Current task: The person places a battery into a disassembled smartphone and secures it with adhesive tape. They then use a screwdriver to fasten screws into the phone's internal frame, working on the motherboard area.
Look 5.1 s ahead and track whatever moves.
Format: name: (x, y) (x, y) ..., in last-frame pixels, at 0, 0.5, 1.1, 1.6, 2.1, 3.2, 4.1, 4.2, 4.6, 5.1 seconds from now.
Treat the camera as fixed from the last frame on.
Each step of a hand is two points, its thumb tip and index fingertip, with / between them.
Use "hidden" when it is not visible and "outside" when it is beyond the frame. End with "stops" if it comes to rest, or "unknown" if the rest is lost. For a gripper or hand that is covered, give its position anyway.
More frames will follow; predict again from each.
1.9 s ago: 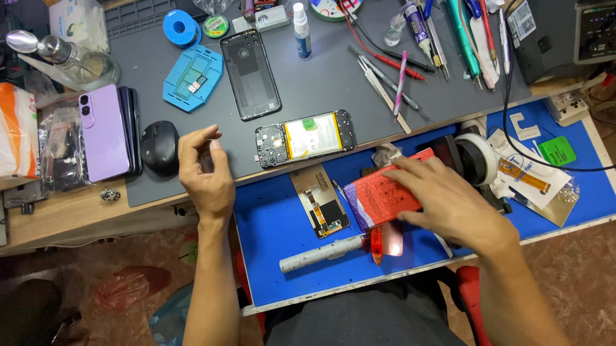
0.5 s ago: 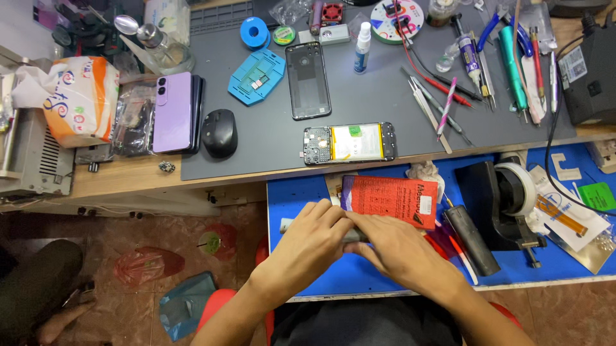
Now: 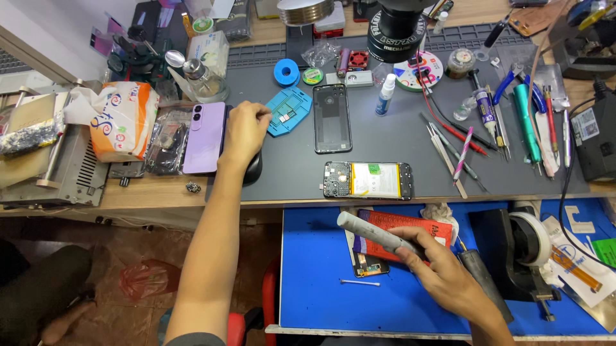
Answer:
grey electric screwdriver: (379, 236) (410, 212) (447, 184) (478, 186) (461, 183) (418, 131) (415, 117) (414, 118) (387, 122) (441, 120)
left hand: (268, 116)/(271, 115) (271, 116)/(271, 118) (275, 116)/(275, 118) (352, 203)/(358, 206) (353, 200)/(359, 202) (345, 174)/(349, 174) (341, 167)/(344, 167) (342, 168)/(344, 167) (344, 163)/(342, 163) (340, 165)/(341, 164)
right hand: (401, 249)/(387, 232) (411, 231)/(408, 211) (426, 211)/(427, 186) (405, 180)/(436, 180) (391, 180)/(419, 181) (360, 143)/(384, 139) (357, 132)/(379, 128) (355, 132)/(376, 129) (343, 137)/(359, 132) (377, 128)/(402, 124)

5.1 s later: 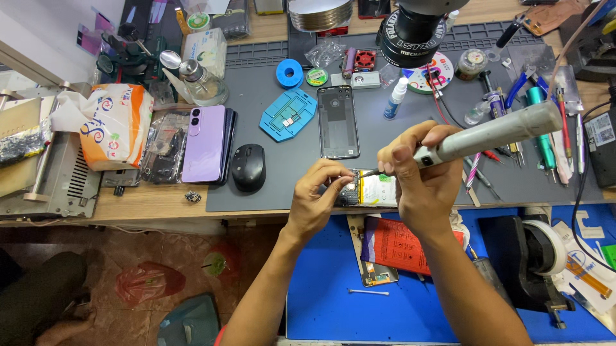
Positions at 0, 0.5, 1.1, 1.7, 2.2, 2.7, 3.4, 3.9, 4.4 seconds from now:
grey electric screwdriver: (472, 140) (464, 143) (389, 120) (381, 122) (374, 129) (372, 132) (427, 131) (481, 177) (472, 185)
left hand: (351, 178)/(352, 177) (354, 178)/(357, 176) (342, 180)/(352, 173) (342, 184)/(352, 179) (291, 148)/(297, 134) (274, 123)/(277, 118) (270, 114)/(270, 114) (352, 191)/(358, 197) (350, 194)/(359, 199)
right hand: (398, 145)/(425, 141) (388, 147)/(417, 145) (351, 136)/(365, 128) (351, 145)/(361, 137) (344, 152)/(352, 143) (341, 155)/(349, 149) (377, 143)/(395, 139) (406, 174)/(437, 172) (397, 179)/(425, 180)

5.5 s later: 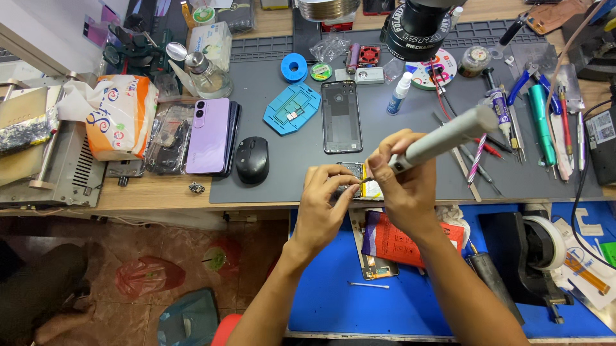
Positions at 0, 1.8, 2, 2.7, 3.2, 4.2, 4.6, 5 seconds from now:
grey electric screwdriver: (438, 142) (390, 154) (391, 154) (439, 154) (503, 157) (431, 126) (387, 130) (380, 133)
right hand: (375, 154)/(395, 151) (348, 176)/(359, 170) (361, 163)/(367, 172) (381, 169)/(398, 164) (424, 151)/(454, 153) (372, 140)/(393, 136) (352, 148)/(365, 142) (349, 154)/(359, 148)

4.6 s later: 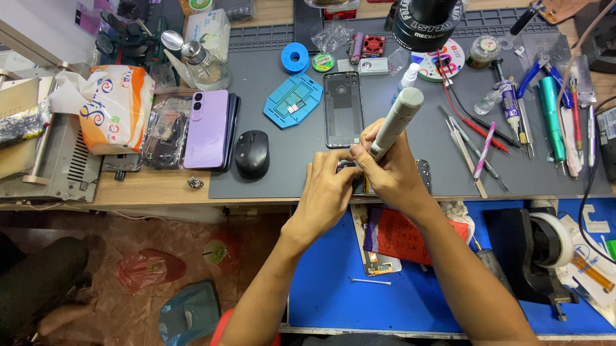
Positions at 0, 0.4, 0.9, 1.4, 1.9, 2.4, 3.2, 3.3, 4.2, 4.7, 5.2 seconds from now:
grey electric screwdriver: (393, 126) (385, 129) (383, 132) (436, 131) (469, 132) (454, 130) (363, 109) (359, 110) (377, 113) (441, 118) (463, 121)
left hand: (350, 180)/(358, 176) (336, 166)/(346, 158) (280, 95)/(282, 92) (293, 92)/(292, 90) (347, 167)/(338, 161) (345, 166)/(335, 161) (332, 164)/(336, 145) (328, 160)/(332, 142) (293, 101)/(293, 102) (286, 94)/(285, 94) (325, 151)/(315, 140)
right hand: (356, 144)/(369, 138) (352, 150)/(363, 144) (350, 154)/(359, 147) (382, 144)/(400, 138) (396, 137)/(424, 134) (384, 135)/(411, 132) (330, 131)/(342, 124) (328, 133)/(339, 125) (341, 133)/(350, 125) (387, 127)/(407, 124) (394, 132)/(419, 127)

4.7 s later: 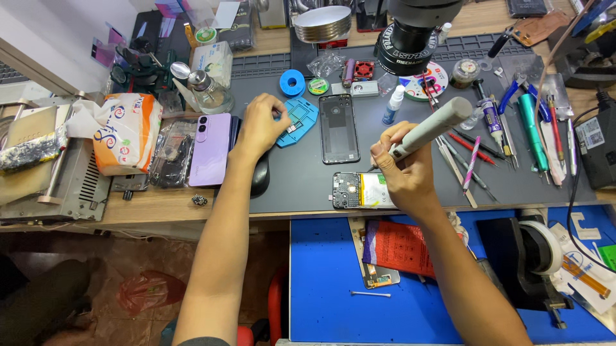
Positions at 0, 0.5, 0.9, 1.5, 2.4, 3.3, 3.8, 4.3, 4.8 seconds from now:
grey electric screwdriver: (424, 133) (441, 135) (419, 148) (412, 147) (401, 143) (353, 142) (348, 142) (354, 143) (416, 135)
left hand: (284, 115)/(283, 115) (321, 166)/(311, 156) (334, 192)/(323, 184) (335, 191)/(321, 183) (335, 189)/(320, 184) (321, 188)/(329, 180) (275, 123)/(277, 121) (282, 124)/(282, 127) (281, 124)/(280, 126)
right hand: (376, 143)/(394, 139) (381, 146)/(403, 141) (364, 158)/(384, 152) (358, 156)/(377, 151) (348, 158)/(366, 152) (323, 163)/(333, 156) (322, 163)/(329, 157) (325, 164)/(333, 157) (364, 150)/(382, 144)

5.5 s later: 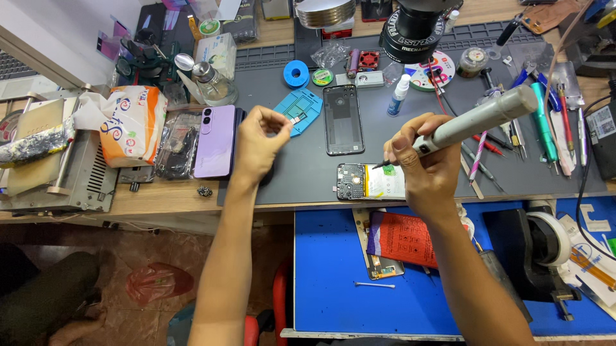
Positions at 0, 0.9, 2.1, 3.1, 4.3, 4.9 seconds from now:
grey electric screwdriver: (460, 127) (432, 141) (347, 139) (365, 137) (427, 151) (366, 135)
left hand: (291, 130)/(285, 123) (343, 190)/(327, 177) (309, 171)/(310, 163) (297, 131)/(291, 126) (338, 190)/(330, 183) (336, 191)/(340, 178)
right hand: (398, 136)/(421, 131) (372, 155)/(394, 147) (321, 163)/(328, 154) (331, 158)/(340, 150) (370, 158)/(392, 153) (334, 159)/(345, 152)

